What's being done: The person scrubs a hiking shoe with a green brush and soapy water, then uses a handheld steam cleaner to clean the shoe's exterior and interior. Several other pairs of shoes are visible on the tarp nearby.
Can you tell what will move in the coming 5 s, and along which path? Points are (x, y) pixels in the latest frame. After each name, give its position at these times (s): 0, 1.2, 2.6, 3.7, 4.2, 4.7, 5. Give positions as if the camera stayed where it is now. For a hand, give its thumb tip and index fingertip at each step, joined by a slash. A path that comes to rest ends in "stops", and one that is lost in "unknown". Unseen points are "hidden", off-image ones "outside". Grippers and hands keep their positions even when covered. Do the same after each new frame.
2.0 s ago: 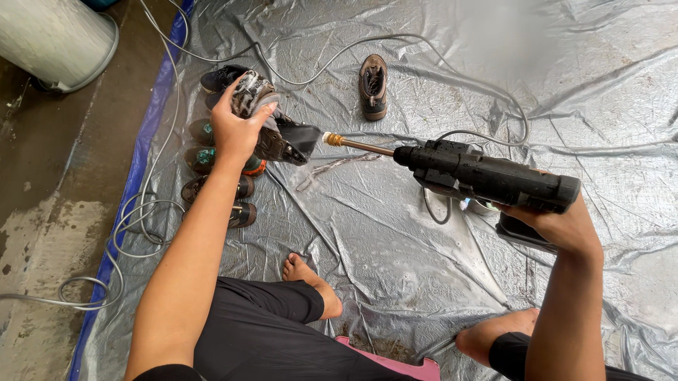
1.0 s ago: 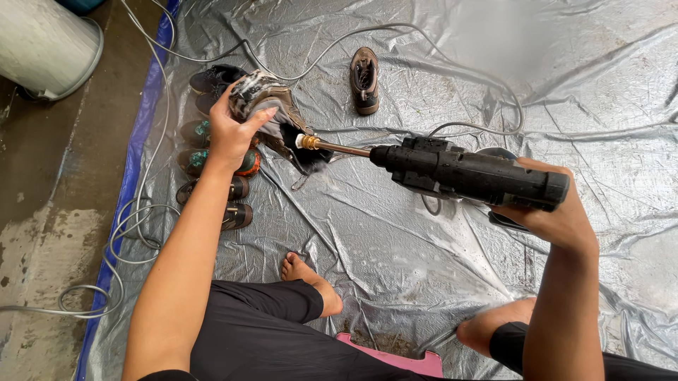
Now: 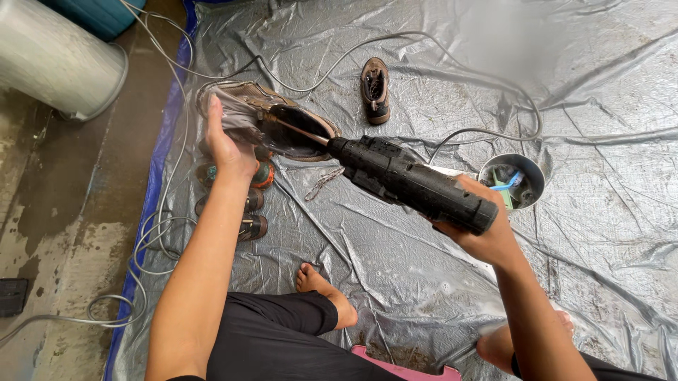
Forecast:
brown hiking shoe: (270, 120) (264, 120) (321, 157) (348, 207) (345, 211) stops
black cordless spray cleaner gun: (408, 182) (423, 181) (464, 202) (433, 227) (431, 233) (435, 237) (436, 239)
left hand: (214, 95)/(222, 98) (230, 101)/(213, 92) (326, 150)/(309, 128) (348, 221)/(335, 193) (341, 227)/(329, 195) (340, 233)/(332, 197) (341, 233)/(333, 199)
right hand: (427, 228)/(443, 218) (432, 216)/(447, 229) (493, 238)/(504, 225) (464, 259)/(470, 242) (463, 259)/(467, 247) (472, 264)/(471, 253) (470, 266)/(469, 252)

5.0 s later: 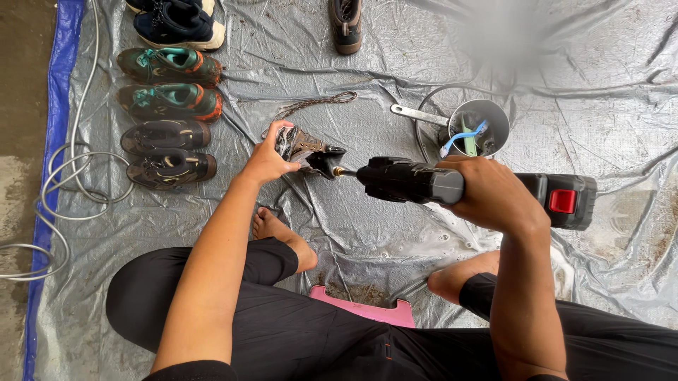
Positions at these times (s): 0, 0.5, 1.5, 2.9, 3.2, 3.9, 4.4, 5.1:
brown hiking shoe: (307, 150) (306, 149) (298, 145) (308, 132) (321, 126) (318, 116) (319, 116) (345, 65)
black cordless spray cleaner gun: (410, 181) (411, 180) (409, 167) (428, 157) (438, 158) (435, 160) (498, 164) (478, 158)
left hand: (302, 173)/(293, 133) (301, 170)/(292, 131) (293, 163)/(280, 130) (304, 146)/(293, 108) (319, 135)/(304, 99) (329, 144)/(333, 100) (295, 122)/(297, 70) (293, 118)/(344, 104)
right hand: (443, 210)/(442, 196) (446, 210)/(440, 184) (453, 188)/(451, 188) (454, 193)/(458, 179) (467, 194)/(467, 178) (462, 196)/(463, 183) (509, 204)/(520, 188) (493, 201)/(502, 183)

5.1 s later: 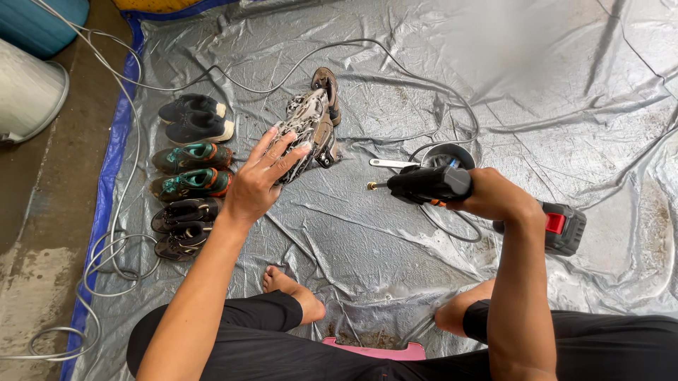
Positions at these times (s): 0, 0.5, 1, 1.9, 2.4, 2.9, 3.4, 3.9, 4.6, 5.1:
brown hiking shoe: (307, 132) (311, 211) (305, 214) (292, 212) (293, 209) (295, 207) stops
black cordless spray cleaner gun: (429, 184) (402, 181) (387, 185) (390, 189) (393, 190) (397, 189) (397, 193) (395, 198) (393, 201) (395, 204)
left hand: (277, 175)/(308, 157) (307, 216)/(311, 188) (304, 208)/(291, 208) (297, 196)/(272, 189) (295, 191)/(271, 190) (293, 185)/(267, 191) (289, 185)/(262, 195) (288, 186)/(252, 197) stops
right hand: (448, 215)/(456, 201) (431, 211)/(443, 202) (418, 211)/(427, 202) (420, 218)/(415, 199) (421, 217)/(418, 198) (421, 215)/(422, 198) (420, 218)/(421, 202) (419, 221)/(414, 200) (421, 225)/(425, 211) (423, 226)/(422, 214)

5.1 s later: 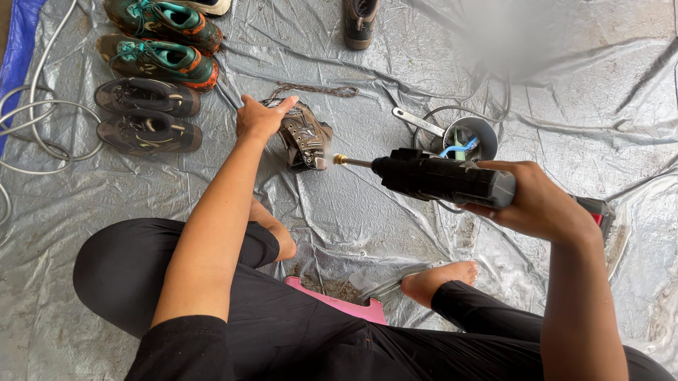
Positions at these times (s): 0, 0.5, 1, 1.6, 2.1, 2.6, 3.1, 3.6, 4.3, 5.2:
brown hiking shoe: (303, 134) (303, 134) (303, 134) (301, 136) (298, 137) (301, 136) (301, 126) (321, 122) (314, 126) (309, 127)
black cordless spray cleaner gun: (442, 178) (438, 180) (435, 181) (437, 171) (441, 165) (443, 166) (445, 168) (463, 165) (449, 169) (446, 161)
left hand: (297, 104)/(247, 106) (297, 104)/(246, 107) (295, 104)/(251, 110) (305, 109)/(264, 105) (309, 116)/(272, 104) (311, 119)/(277, 101) (309, 132)/(285, 94) (306, 137)/(319, 104) (300, 135)/(291, 109) (296, 135)/(278, 110)
right hand: (467, 215)/(469, 200) (461, 212)/(472, 202) (458, 215)/(467, 203) (462, 206)/(462, 187) (464, 200)/(465, 179) (463, 199)/(462, 178) (466, 200)/(463, 178) (481, 202)/(480, 184) (467, 201)/(463, 184) (462, 190)/(458, 178)

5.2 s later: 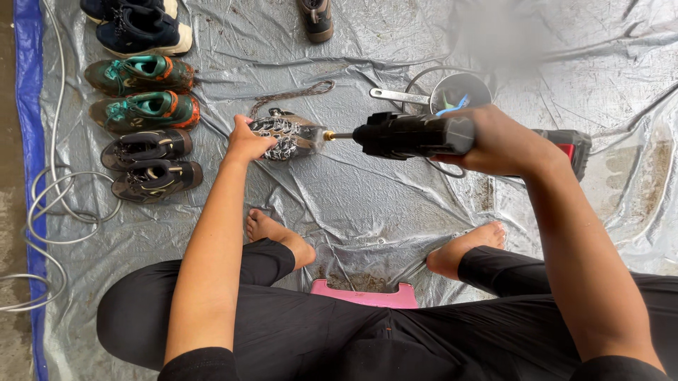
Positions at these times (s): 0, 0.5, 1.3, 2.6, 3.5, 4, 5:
brown hiking shoe: (286, 137) (288, 137) (289, 135) (284, 132) (357, 152) (347, 145) (291, 144)
black cordless spray cleaner gun: (414, 135) (413, 136) (416, 128) (421, 130) (444, 133) (465, 138) (435, 145)
left hand: (274, 148)/(253, 129) (273, 150)/(252, 133) (281, 140)/(255, 132) (276, 127)/(247, 123) (355, 173)/(368, 187) (358, 170)/(350, 181) (291, 136)/(256, 125)
right hand: (438, 161)/(431, 149) (437, 162)/(447, 154) (439, 159)/(438, 144) (445, 163)/(445, 140) (474, 168)/(482, 151) (495, 174)/(514, 159) (465, 181)/(481, 176)

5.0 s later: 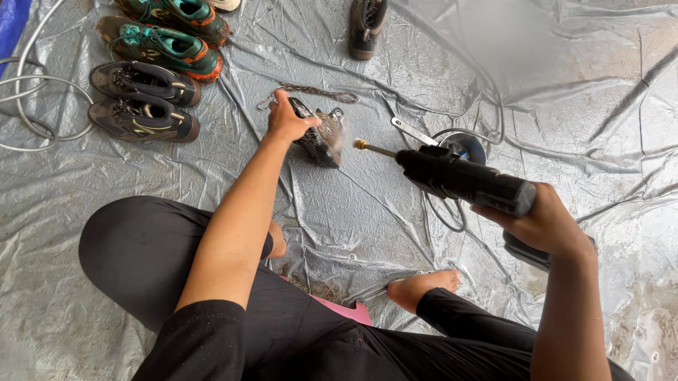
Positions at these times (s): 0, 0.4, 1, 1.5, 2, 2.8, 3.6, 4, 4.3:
brown hiking shoe: (318, 133) (314, 133) (323, 133) (331, 133) (331, 133) (331, 132) (332, 133) stops
black cordless spray cleaner gun: (463, 180) (453, 181) (453, 178) (459, 173) (462, 170) (461, 166) stops
left hand: (321, 125)/(291, 103) (314, 124)/(282, 104) (324, 123)/(292, 101) (334, 125)/(308, 99) (334, 125)/(312, 99) (332, 126)/(309, 98) (329, 125)/(305, 100) (333, 125)/(311, 103) (336, 124)/(315, 104)
right hand: (480, 218)/(493, 218) (470, 218)/(478, 210) (471, 215)/(480, 212) (475, 209)/(484, 204) (475, 205)/(489, 205) (473, 201)/(479, 192) (480, 199)/(488, 193) (480, 202)/(489, 194) (479, 204)/(483, 191)

